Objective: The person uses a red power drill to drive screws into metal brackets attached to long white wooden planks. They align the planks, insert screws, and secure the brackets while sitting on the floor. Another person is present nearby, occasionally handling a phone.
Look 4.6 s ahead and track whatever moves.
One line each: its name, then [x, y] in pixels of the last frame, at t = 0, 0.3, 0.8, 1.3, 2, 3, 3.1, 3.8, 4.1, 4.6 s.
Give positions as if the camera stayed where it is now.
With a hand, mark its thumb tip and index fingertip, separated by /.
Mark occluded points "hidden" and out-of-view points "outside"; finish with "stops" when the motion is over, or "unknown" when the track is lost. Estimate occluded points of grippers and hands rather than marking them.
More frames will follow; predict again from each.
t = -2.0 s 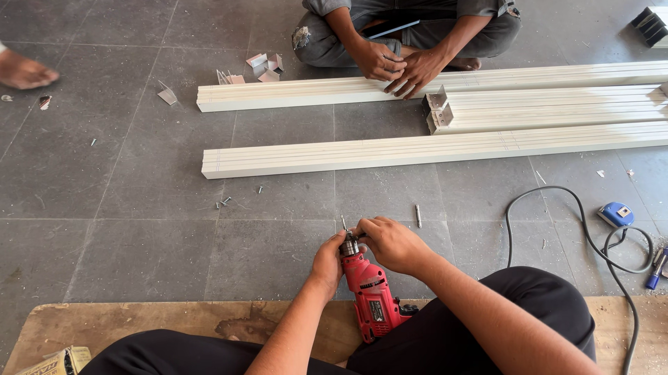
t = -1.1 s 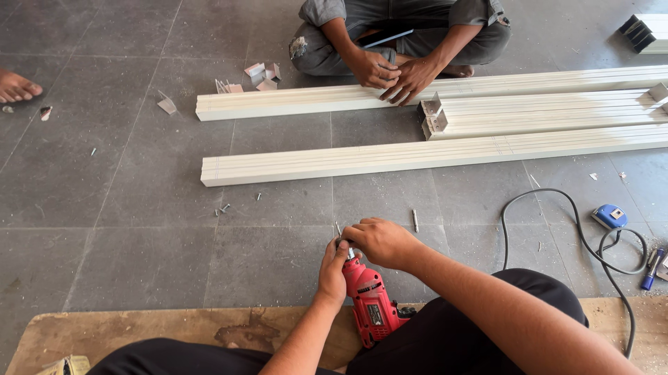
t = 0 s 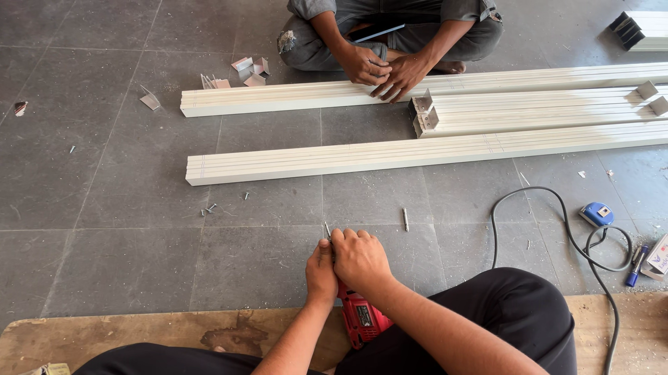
black T-shaped chuck key: hidden hidden [331, 238] [368, 222] [340, 243] hidden hidden hidden hidden hidden
left hand: [322, 239]/[340, 247] [318, 233]/[334, 258] [308, 233]/[330, 245] [335, 245]/[333, 243] [321, 245]/[337, 238] [302, 237]/[338, 240] [301, 236]/[336, 240] [294, 235]/[330, 236] [296, 238]/[332, 239] [344, 247]/[340, 256]
right hand: [333, 246]/[341, 246] [333, 246]/[341, 249] [329, 241]/[342, 252] [369, 224]/[370, 223] [350, 245]/[337, 237] [331, 260]/[326, 252] [330, 260]/[327, 250] [317, 248]/[323, 242] [322, 235]/[329, 236] [410, 228]/[427, 206]

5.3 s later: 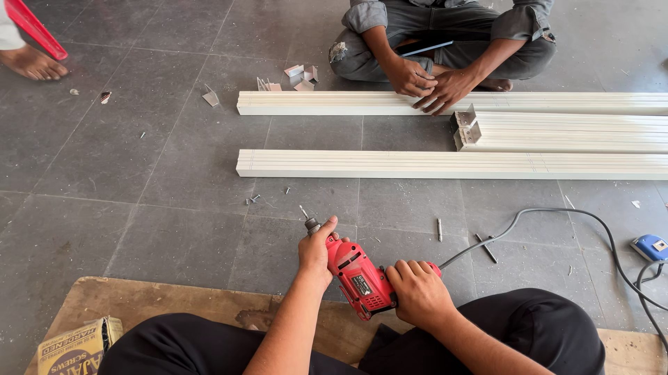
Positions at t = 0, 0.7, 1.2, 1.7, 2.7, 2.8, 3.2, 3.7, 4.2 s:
red power drill: [358, 278] [359, 278] [386, 274] [432, 277] [443, 275] [444, 275] [451, 274] stops
short white profile piece with holes: hidden hidden hidden hidden outside outside outside outside [282, 228]
small metal angle bracket: hidden hidden hidden hidden hidden hidden hidden [326, 259] [340, 234]
left hand: [334, 219]/[331, 230] [334, 224]/[331, 236] [370, 234]/[372, 249] [323, 217]/[322, 218] outside outside unknown
right hand: [403, 296]/[392, 275] [402, 301]/[389, 273] [381, 296]/[385, 247] [412, 275]/[423, 243] [353, 210]/[355, 206] [355, 209]/[357, 206] [378, 218]/[380, 216] [357, 242]/[365, 228] [340, 241]/[341, 228]

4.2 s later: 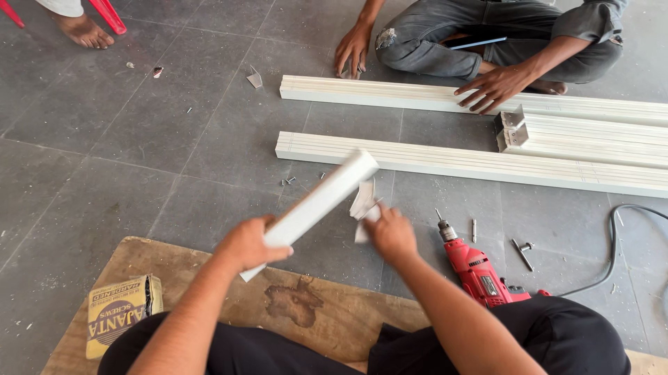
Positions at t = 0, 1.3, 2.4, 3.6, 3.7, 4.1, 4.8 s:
flat brown wooden stick: hidden [295, 248] [234, 237] stops
short white profile piece with holes: [311, 211] [330, 272] [329, 286] [355, 299] [353, 299] [373, 302] [377, 299]
small metal angle bracket: [366, 224] [312, 220] stops
small metal angle bracket: hidden [388, 207] [388, 207] [388, 207] [383, 207] [391, 242] [369, 290]
left hand: [290, 254]/[278, 227] [278, 248]/[295, 238] [261, 247]/[267, 231] [320, 304]/[335, 284] [319, 311]/[335, 286] [343, 312]/[350, 282] [361, 312]/[363, 275]
right hand: [365, 232]/[367, 218] [389, 290]/[382, 272] [374, 318]/[370, 284] [385, 225]/[397, 203] [381, 215]/[392, 197] [392, 240]/[395, 235] [380, 295]/[375, 277]

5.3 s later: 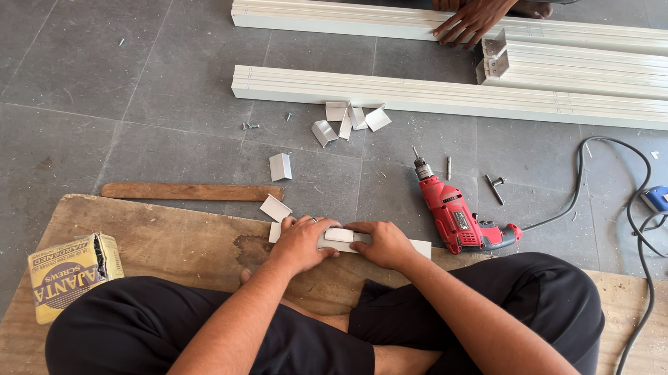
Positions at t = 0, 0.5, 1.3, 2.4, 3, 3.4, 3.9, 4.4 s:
small metal angle bracket: [339, 235] [345, 227] [342, 206] [339, 194] [332, 196] [326, 197] [339, 214] [335, 209]
left hand: [339, 257]/[337, 226] [339, 259]/[337, 213] [346, 220]/[340, 195] [330, 197]/[324, 193] [324, 183]/[321, 174] [312, 198]/[315, 190] [329, 213]/[328, 208] [323, 215]/[331, 211]
right hand: [353, 248]/[348, 227] [360, 237]/[355, 219] [354, 214]/[357, 203] [372, 191]/[394, 164] [393, 176]/[415, 152] [343, 205]/[343, 181] [349, 209]/[348, 206] [352, 210]/[348, 203]

